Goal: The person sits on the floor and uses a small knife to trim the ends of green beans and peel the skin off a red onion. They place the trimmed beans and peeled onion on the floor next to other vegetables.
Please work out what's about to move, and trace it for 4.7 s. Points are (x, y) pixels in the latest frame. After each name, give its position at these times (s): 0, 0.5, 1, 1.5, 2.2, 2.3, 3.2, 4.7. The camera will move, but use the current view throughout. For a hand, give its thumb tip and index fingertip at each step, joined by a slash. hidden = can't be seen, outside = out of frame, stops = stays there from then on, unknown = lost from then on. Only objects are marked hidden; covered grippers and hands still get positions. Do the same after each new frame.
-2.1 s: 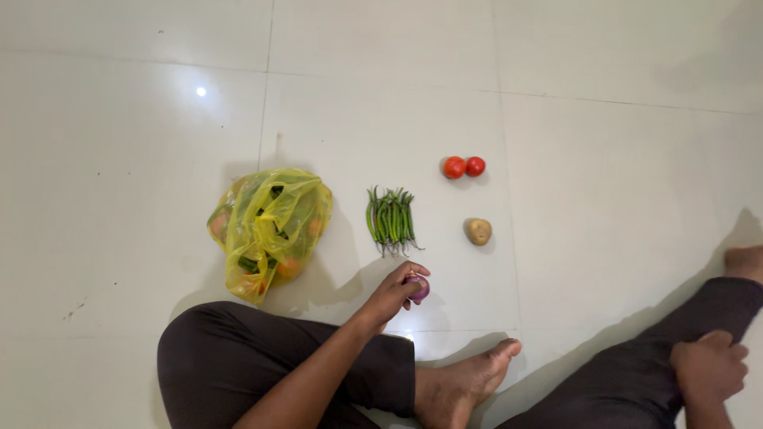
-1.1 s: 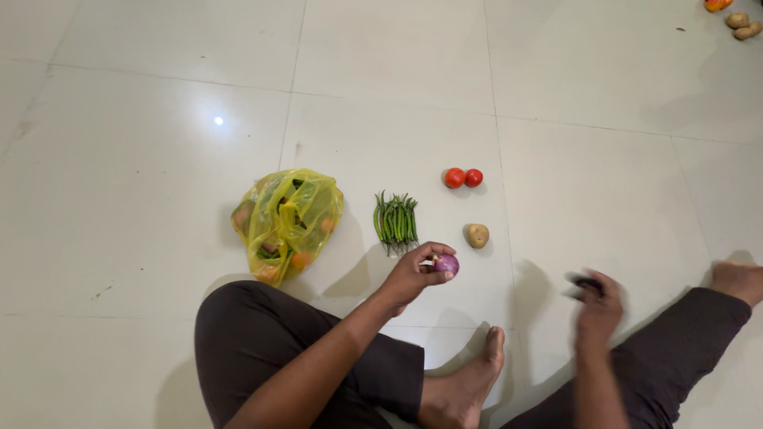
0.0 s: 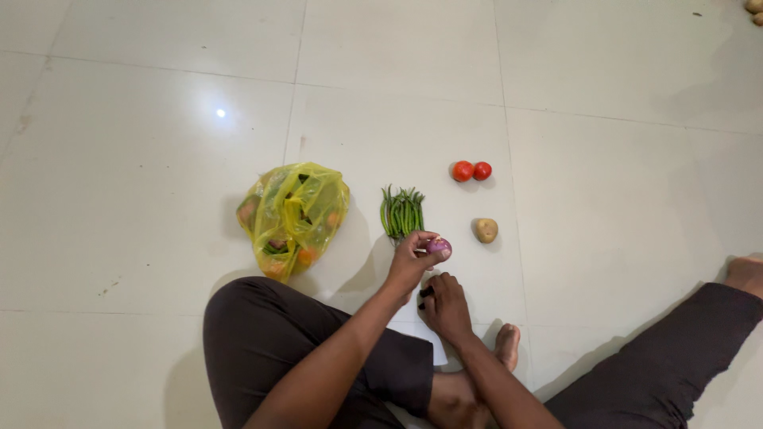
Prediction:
red onion: (439, 249) (458, 252) (429, 237) (432, 244) (419, 241) (414, 240) (443, 245) (438, 237)
small black cloth: (426, 296) (444, 278) (463, 260) (446, 247) (465, 251) (463, 246) (457, 240) (454, 233)
left hand: (447, 254)/(438, 239) (461, 258)/(456, 242) (427, 236)/(428, 223) (434, 245)/(432, 231) (416, 231)/(423, 228) (421, 235)/(422, 227) (435, 244)/(442, 231) (428, 232)/(441, 222)
right hand: (433, 297)/(432, 284) (421, 292)/(424, 272) (464, 259)/(466, 248) (452, 255)/(445, 235) (467, 251)/(468, 235) (473, 246)/(472, 233) (461, 245)/(455, 230) (455, 242)/(453, 229)

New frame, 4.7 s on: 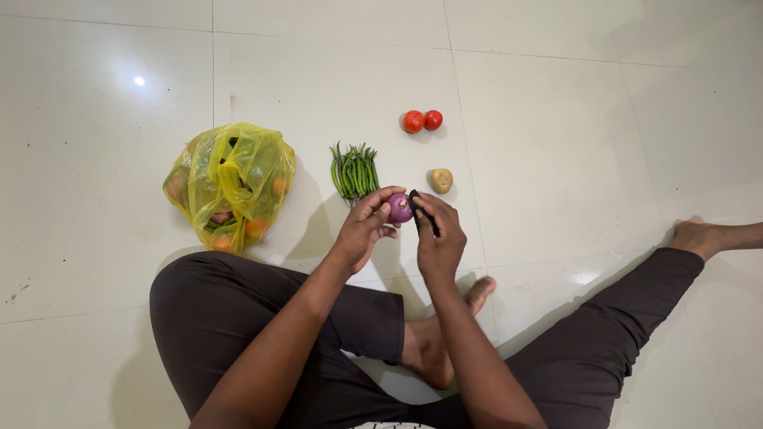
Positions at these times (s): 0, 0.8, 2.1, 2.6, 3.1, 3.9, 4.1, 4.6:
red onion: (399, 207) (399, 217) (406, 214) (393, 208) (402, 211) (381, 221) (377, 219) (373, 212)
left hand: (388, 204)/(401, 192) (400, 222)/(400, 201) (403, 227)/(400, 195) (399, 222)/(396, 192) (407, 224)/(401, 198) (405, 219)/(398, 219) (401, 214)/(393, 219) (400, 215)/(392, 201)

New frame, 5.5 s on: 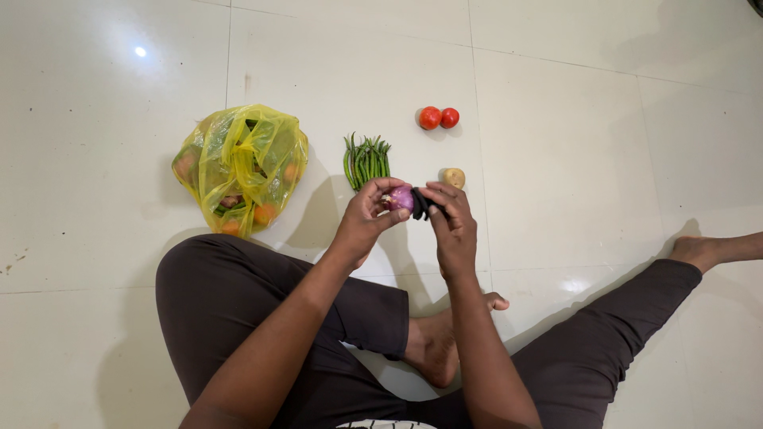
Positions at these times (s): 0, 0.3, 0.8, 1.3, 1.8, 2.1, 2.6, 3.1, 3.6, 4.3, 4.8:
red onion: (401, 200) (400, 201) (410, 209) (411, 211) (412, 213) (407, 207) (411, 214) (407, 209) (406, 204) (400, 206) (403, 215)
left hand: (408, 215)/(401, 185) (408, 219)/(403, 183) (407, 227)/(410, 192) (408, 227)/(413, 192) (410, 228)/(408, 195) (405, 215)/(408, 189) (409, 228)/(413, 190) (413, 224)/(416, 190) (410, 218)/(409, 191) (405, 220)/(402, 185) (410, 228)/(405, 193)
right hand: (427, 211)/(422, 191) (424, 216)/(419, 188) (437, 208)/(427, 191) (438, 208)/(424, 195) (438, 210)/(421, 192) (431, 214)/(417, 199) (429, 213)/(413, 197) (431, 217)/(412, 203) (429, 218)/(413, 198) (426, 212)/(409, 192) (421, 215)/(405, 198)

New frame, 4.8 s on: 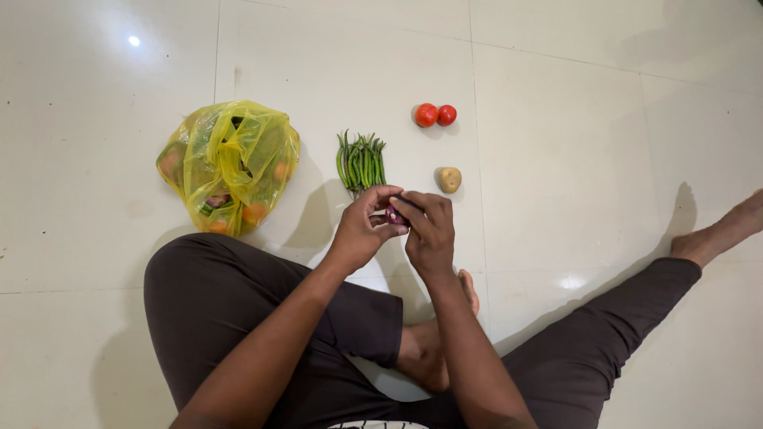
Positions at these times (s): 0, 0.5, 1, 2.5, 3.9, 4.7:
red onion: (396, 214) (400, 201) (401, 202) (394, 197) (398, 206) (390, 192)
left hand: (403, 228)/(398, 193) (389, 202)/(399, 188) (396, 213)/(400, 184) (395, 207)/(396, 181) (396, 213)/(399, 187) (387, 202)/(384, 177)
right hand: (414, 215)/(397, 198) (424, 212)/(416, 185) (426, 209)/(414, 183) (411, 214)/(400, 196) (424, 208)/(413, 191) (410, 215)/(409, 194)

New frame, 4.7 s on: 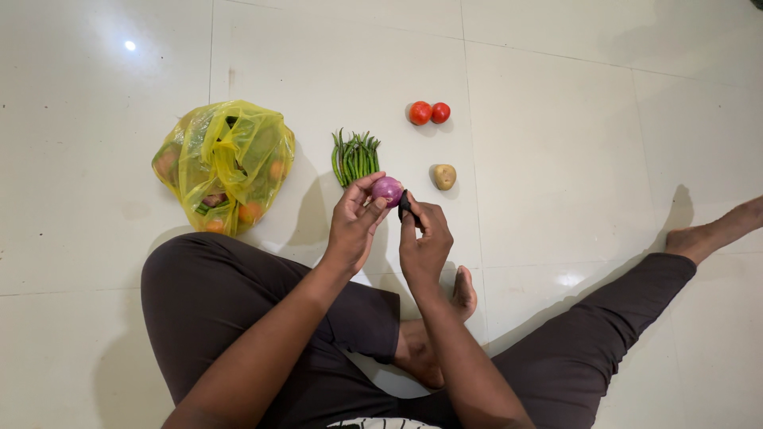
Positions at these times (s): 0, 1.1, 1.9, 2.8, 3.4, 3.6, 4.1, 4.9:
red onion: (387, 191) (393, 198) (398, 209) (395, 208) (393, 202) (392, 200) (399, 212) (399, 209)
left hand: (385, 200)/(382, 176) (385, 201)/(394, 186) (393, 223)/(398, 194) (391, 219)/(392, 190) (390, 213)/(392, 187) (392, 219)/(395, 187) stops
right hand: (408, 213)/(407, 192) (419, 212)/(414, 192) (422, 209)/(412, 192) (421, 210)/(414, 191) (424, 210)/(413, 193) (408, 219)/(392, 204) (423, 213)/(410, 199) (421, 206)/(411, 193)

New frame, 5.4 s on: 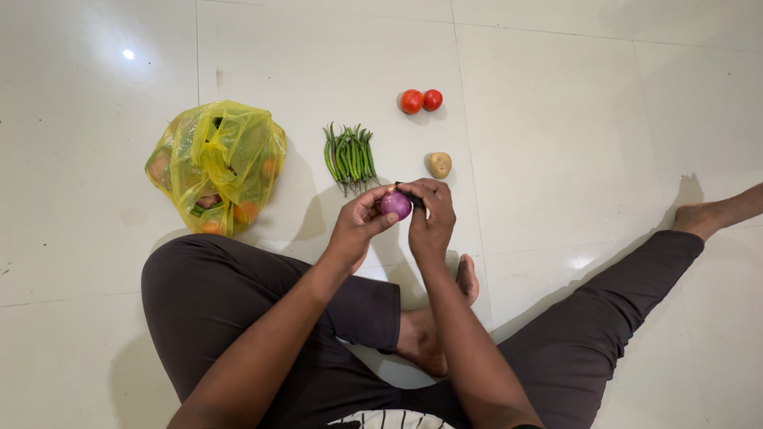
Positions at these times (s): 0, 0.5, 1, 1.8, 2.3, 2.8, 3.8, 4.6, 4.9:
red onion: (396, 205) (387, 193) (393, 199) (390, 199) (389, 199) (390, 198) (391, 198) (357, 192) (361, 196)
left hand: (396, 216)/(394, 189) (385, 206)/(384, 187) (391, 212)/(392, 183) (393, 216)/(393, 184) (391, 211)/(391, 183) (398, 217)/(397, 186) (381, 206)/(390, 180) (361, 197)/(356, 177) (365, 200)/(360, 180)
right hand: (418, 204)/(404, 189) (406, 212)/(392, 196) (418, 200)/(412, 185) (416, 210)/(397, 197) (417, 209)/(402, 195) (413, 211)/(396, 200) (414, 201)/(404, 188) (593, 216)/(598, 195) (724, 208)/(732, 195)

